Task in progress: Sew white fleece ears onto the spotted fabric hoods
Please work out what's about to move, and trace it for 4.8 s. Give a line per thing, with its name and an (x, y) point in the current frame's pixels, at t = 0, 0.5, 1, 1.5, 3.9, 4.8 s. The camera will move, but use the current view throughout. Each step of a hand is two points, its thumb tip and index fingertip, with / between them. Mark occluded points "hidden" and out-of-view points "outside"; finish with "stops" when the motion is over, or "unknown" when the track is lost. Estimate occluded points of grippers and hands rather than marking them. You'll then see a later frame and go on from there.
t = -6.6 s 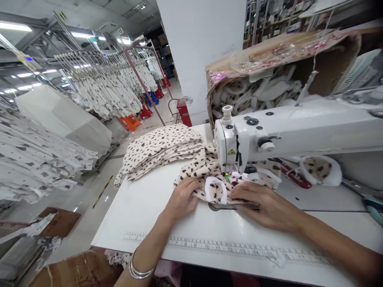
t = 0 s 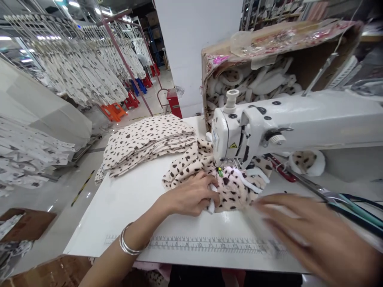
white-rimmed fleece ear: (254, 179) (254, 179) (254, 179) (254, 179) (254, 179) (265, 181)
large teal-handled scissors: (338, 202) (338, 202) (338, 202) (338, 202) (341, 208) (359, 214)
left hand: (207, 200)/(215, 209) (207, 203)/(212, 210) (206, 205)/(211, 212) (202, 196)/(193, 208) (203, 202)/(214, 192) (225, 205)/(228, 184)
right hand: (276, 218)/(253, 205) (226, 214)/(213, 209) (229, 212)/(211, 205) (230, 214)/(216, 211) (333, 219)/(327, 207) (265, 176)/(258, 171)

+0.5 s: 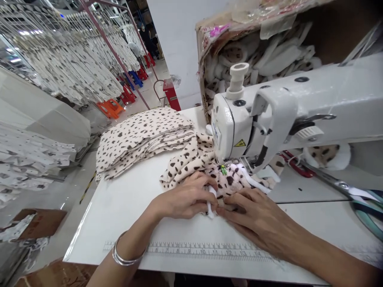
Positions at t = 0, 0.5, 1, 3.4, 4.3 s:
spotted fabric hood: (212, 182) (212, 181) (214, 180) (218, 190) (222, 184)
white-rimmed fleece ear: (259, 180) (259, 180) (259, 180) (259, 180) (277, 179)
large teal-handled scissors: (353, 195) (353, 195) (353, 195) (376, 211) outside
left hand: (210, 206)/(216, 214) (209, 209)/(215, 217) (203, 200)/(194, 216) (205, 206)/(218, 194) (230, 208)/(233, 184)
right hand: (232, 218)/(216, 212) (236, 216)/(215, 208) (236, 217)/(220, 215) (363, 221)/(356, 208) (278, 174)/(268, 167)

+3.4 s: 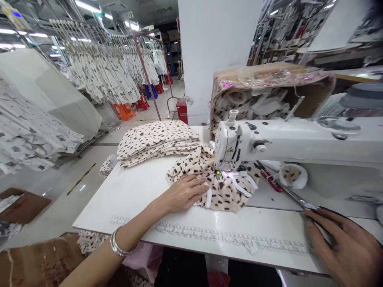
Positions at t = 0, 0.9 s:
white-rimmed fleece ear: (244, 184) (255, 184)
large teal-handled scissors: (314, 212) (323, 214)
left hand: (201, 195)/(212, 188) (219, 200)/(224, 183)
right hand: (309, 222)/(304, 211) (255, 179)/(251, 176)

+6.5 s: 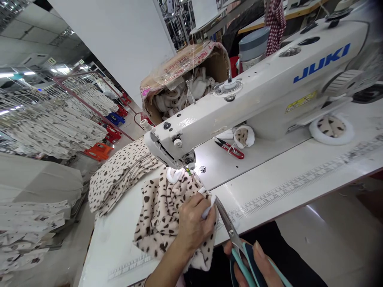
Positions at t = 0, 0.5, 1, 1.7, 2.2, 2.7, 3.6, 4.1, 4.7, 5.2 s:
spotted fabric hood: (172, 219) (172, 220) (170, 224) (169, 225) (169, 224) (168, 228) (169, 223) (169, 223) (169, 222) (171, 225)
white-rimmed fleece ear: (206, 204) (206, 203) (204, 205) (202, 202) (201, 201) (196, 209) (197, 209) (198, 209) (196, 211) (200, 210)
red thread snips: (230, 149) (230, 149) (230, 149) (230, 149) (230, 149) (220, 143) (219, 236) (219, 234) (217, 227) (236, 200)
left hand: (211, 204)/(214, 211) (211, 204)/(215, 212) (207, 203)/(206, 202) (202, 199)/(201, 202) (201, 197)/(200, 206) (197, 206)/(199, 209) (200, 206)/(198, 210) (201, 206)/(197, 212) (201, 207)/(197, 213) (203, 206)/(198, 209)

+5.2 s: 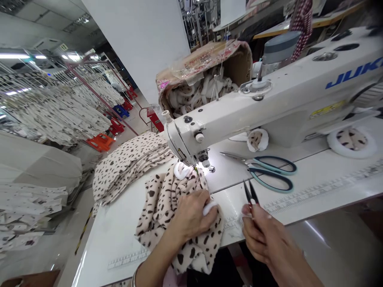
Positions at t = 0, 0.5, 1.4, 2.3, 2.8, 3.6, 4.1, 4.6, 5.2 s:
spotted fabric hood: (178, 219) (178, 222) (179, 219) (178, 218) (179, 220) (187, 219) (179, 223) (173, 216) (172, 210)
white-rimmed fleece ear: (209, 208) (200, 201) (203, 198) (203, 199) (202, 199) (179, 187) (185, 200) (190, 190) (188, 181)
red thread snips: (253, 201) (227, 208) (231, 229) (225, 221) (237, 202) (235, 199) (255, 157) (238, 146) (245, 151)
left hand: (212, 204)/(207, 206) (200, 189)/(199, 200) (205, 198)/(206, 201) (206, 198)/(205, 203) (204, 198)/(203, 201) (180, 183)/(180, 188) (182, 208)/(190, 203) (190, 197)/(198, 187) (187, 186)/(190, 184)
right hand: (248, 203)/(245, 216) (212, 208)/(229, 222) (224, 215)/(223, 236) (220, 206)/(215, 225) (233, 197)/(232, 216) (226, 198)/(233, 211) (251, 160)/(254, 158) (229, 147)/(232, 149) (205, 204)/(199, 197)

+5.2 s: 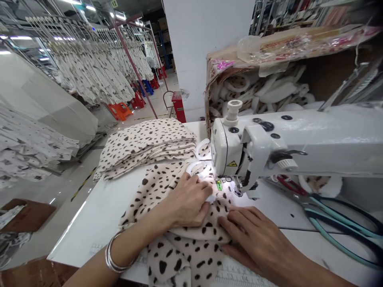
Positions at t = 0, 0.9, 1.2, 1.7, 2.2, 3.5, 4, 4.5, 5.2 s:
spotted fabric hood: (180, 226) (182, 220) (186, 212) (186, 212) (178, 218) (180, 213) stops
white-rimmed fleece ear: (209, 196) (214, 202) (216, 204) (222, 217) (208, 221) (216, 209) (218, 207) (219, 208) (218, 211)
left hand: (206, 202)/(210, 201) (204, 192)/(209, 192) (223, 197)/(219, 195) (224, 205)/(224, 201) (209, 208)/(217, 207) (215, 194)/(210, 188) (217, 193)/(211, 187) (217, 195)/(214, 194) (213, 198)/(221, 200)
right hand: (226, 239)/(219, 224) (233, 259)/(214, 253) (240, 219)/(233, 222) (242, 213)/(232, 211) (224, 260)/(217, 265) (216, 248)/(219, 261) unknown

